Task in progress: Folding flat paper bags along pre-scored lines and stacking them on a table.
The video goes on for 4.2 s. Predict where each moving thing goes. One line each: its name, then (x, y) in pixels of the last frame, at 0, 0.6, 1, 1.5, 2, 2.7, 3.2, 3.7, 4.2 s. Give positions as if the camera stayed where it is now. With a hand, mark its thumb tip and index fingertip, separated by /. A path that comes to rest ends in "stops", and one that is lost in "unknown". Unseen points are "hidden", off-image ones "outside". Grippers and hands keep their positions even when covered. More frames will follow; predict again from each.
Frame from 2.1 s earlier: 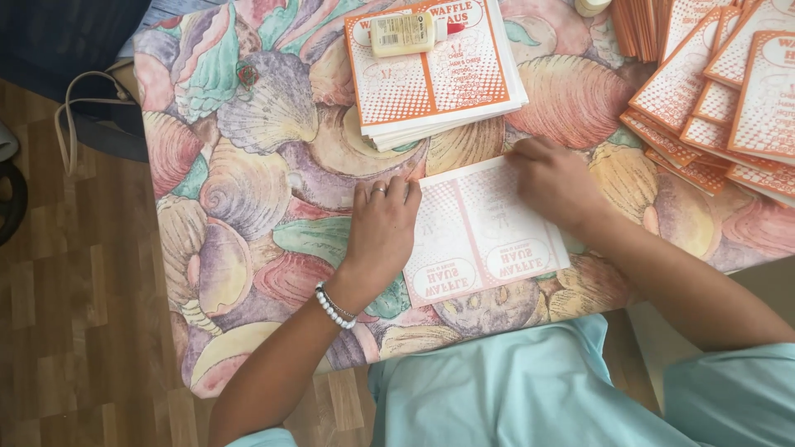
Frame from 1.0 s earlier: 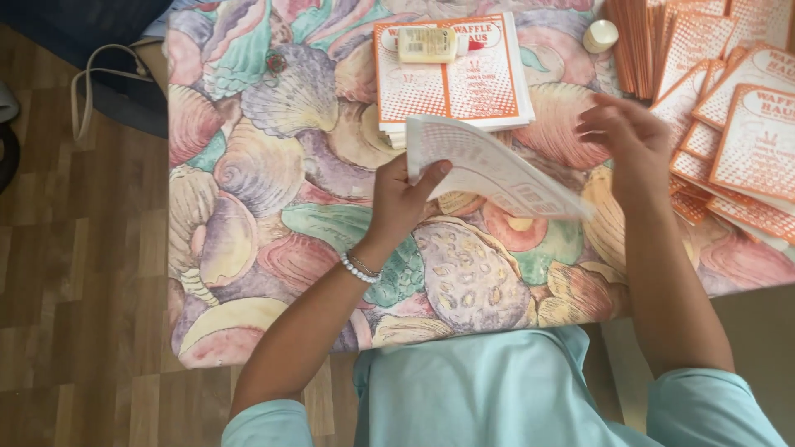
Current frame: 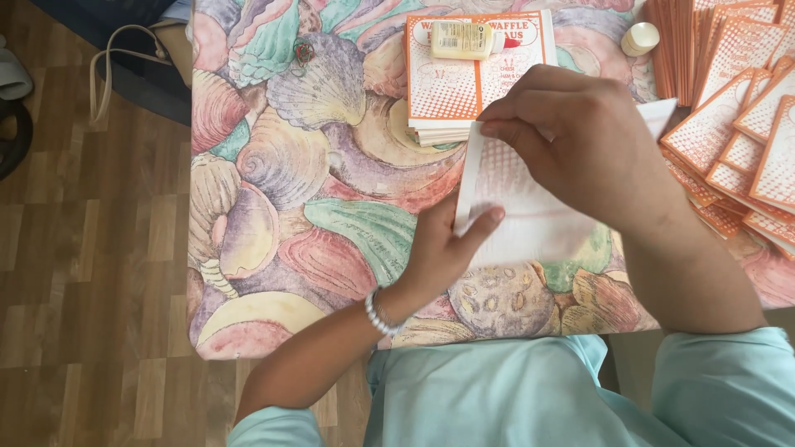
orange and white Waffle Haus paper bag: (547, 199) (497, 249) (499, 248) (499, 248) (499, 248) (497, 251) (498, 251) stops
left hand: (497, 211)/(490, 218) (444, 219)/(439, 191) (446, 218)/(436, 183) (447, 217)/(442, 176) (445, 218)/(439, 183) (442, 218)/(437, 180) (442, 220)/(432, 173) (443, 219)/(467, 175) (446, 213)/(467, 177)
right hand: (487, 119)/(482, 123) (444, 178)/(441, 171) (445, 179)/(444, 171) (445, 184)/(447, 181) (469, 189)/(468, 186) (473, 192)/(474, 193) (468, 194)/(465, 191) (527, 185)/(515, 188) (550, 189)/(530, 189)

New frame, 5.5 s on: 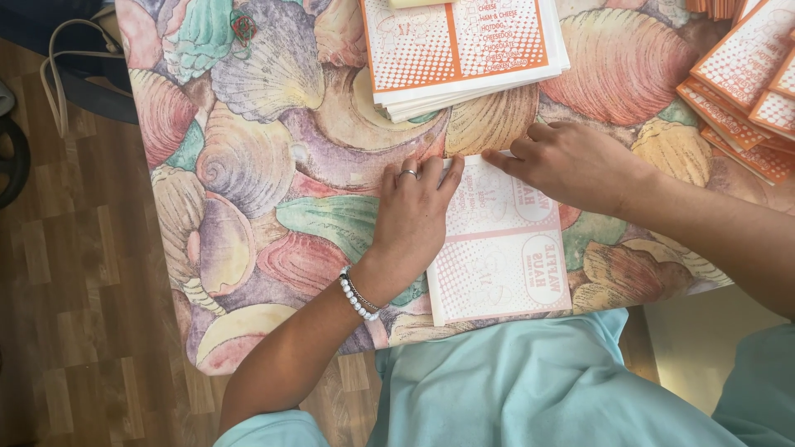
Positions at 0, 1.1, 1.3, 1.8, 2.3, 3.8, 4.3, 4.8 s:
orange and white Waffle Haus paper bag: (498, 236) (499, 237) (496, 234) (496, 234) (497, 223) (517, 175) (519, 149) (545, 148)
left hand: (429, 198)/(458, 160) (428, 192)/(440, 164) (422, 186)/(437, 165) (448, 188)/(444, 164) (458, 169)/(449, 161) (438, 141)/(431, 130) (520, 137)/(528, 108) (514, 129)/(515, 98)
right hand: (534, 164)/(500, 156) (495, 168)/(487, 165) (543, 161)/(535, 159) (496, 166)/(497, 170) (542, 158)/(554, 104) (577, 160)/(567, 147) (493, 150)/(513, 51) (530, 154)/(560, 71)

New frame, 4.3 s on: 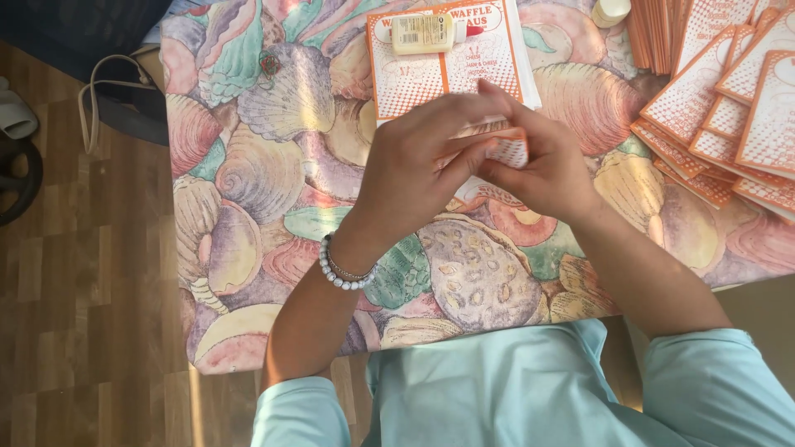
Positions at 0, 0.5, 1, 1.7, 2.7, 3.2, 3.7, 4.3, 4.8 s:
orange and white Waffle Haus paper bag: (494, 155) (518, 160) (517, 158) (506, 156) (487, 163) (485, 163) (484, 166) (497, 162) (492, 156)
left hand: (492, 140)/(496, 117) (489, 138)/(490, 115) (487, 135)/(491, 122) (478, 139)/(478, 124) (473, 135)/(467, 127) (472, 135)/(465, 132) (469, 133)/(463, 127) (470, 139)/(467, 134) (462, 118)/(459, 120)
right hand: (476, 162)/(491, 84) (508, 169)/(531, 103) (506, 166)/(526, 115) (524, 164)/(537, 141) (543, 137)/(551, 131) (545, 144)/(552, 137) (545, 148)/(551, 126) (566, 138)/(577, 129) (474, 158)/(497, 136)

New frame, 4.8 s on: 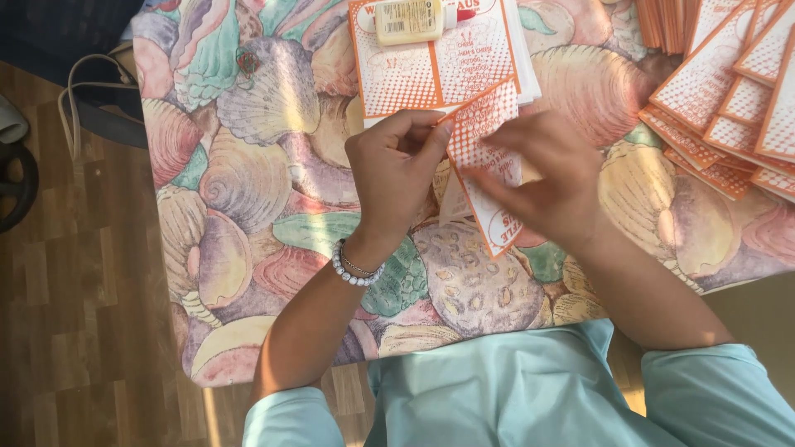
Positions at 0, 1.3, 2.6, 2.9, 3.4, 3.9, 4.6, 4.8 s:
orange and white Waffle Haus paper bag: (484, 161) (485, 185) stops
left hand: (449, 122)/(446, 124) (443, 217)/(451, 186) (442, 222)/(453, 177) (443, 222)/(455, 177) (443, 222)/(452, 176) (440, 223)/(452, 175) (445, 226)/(467, 189) (443, 222)/(445, 181)
right hand: (465, 164)/(489, 139) (470, 230)/(468, 228) (523, 218)/(519, 219) (537, 216)/(530, 216) (534, 212)/(523, 208) (471, 173)/(463, 165) (512, 228)/(494, 220) (509, 228)/(498, 224)

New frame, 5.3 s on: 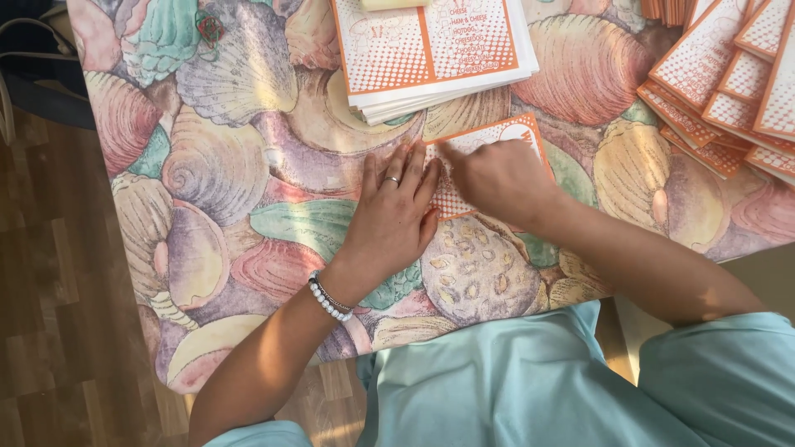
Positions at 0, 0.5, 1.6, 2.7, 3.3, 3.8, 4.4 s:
orange and white Waffle Haus paper bag: (478, 168) (479, 167) (480, 166) (491, 144) (743, 38) outside outside
bunch of unfolded printed bag sheets: (429, 41) (429, 41) (429, 41) (429, 41) (429, 41) (429, 41) (427, 11)
left hand: (437, 209)/(440, 162) (437, 209)/(456, 168) (440, 210)/(455, 166) (465, 139)/(464, 135) (451, 106)/(436, 85) (392, 103)/(394, 88) (376, 73)/(359, 52)
right hand: (470, 160)/(454, 142) (504, 210)/(492, 203) (539, 205)/(527, 207) (678, 112)/(688, 101) outside (543, 50)/outside (414, 72)/(418, 58)

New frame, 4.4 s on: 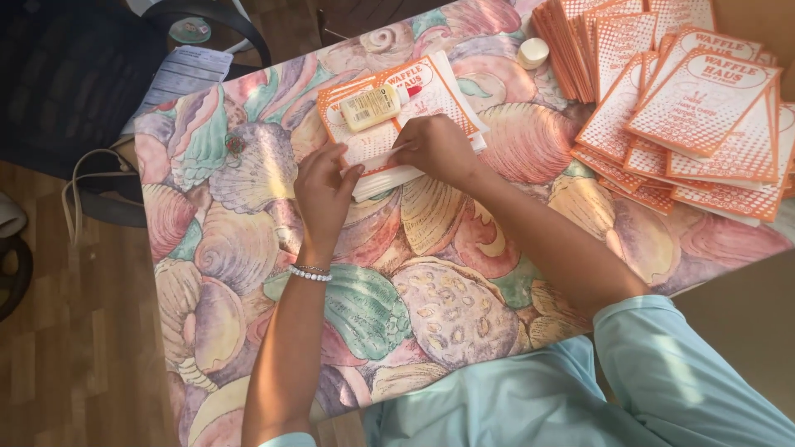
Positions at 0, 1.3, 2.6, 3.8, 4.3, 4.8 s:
small glue bottle with red tip: (374, 107) (374, 107) (382, 66) (358, 113) stops
bunch of unfolded printed bag sheets: (397, 118) (400, 122) (403, 126) (396, 170) (398, 177) (404, 185)
left hand: (361, 165)/(347, 152) (369, 175)/(370, 176) (361, 152)/(348, 152) (314, 184)/(317, 180) (325, 202)/(337, 199) (326, 208)/(334, 199)
right hand: (393, 160)/(395, 151) (387, 156)/(379, 145) (392, 84)/(383, 69) (460, 165)/(468, 146) (454, 179)/(463, 157) (453, 178)/(462, 142)

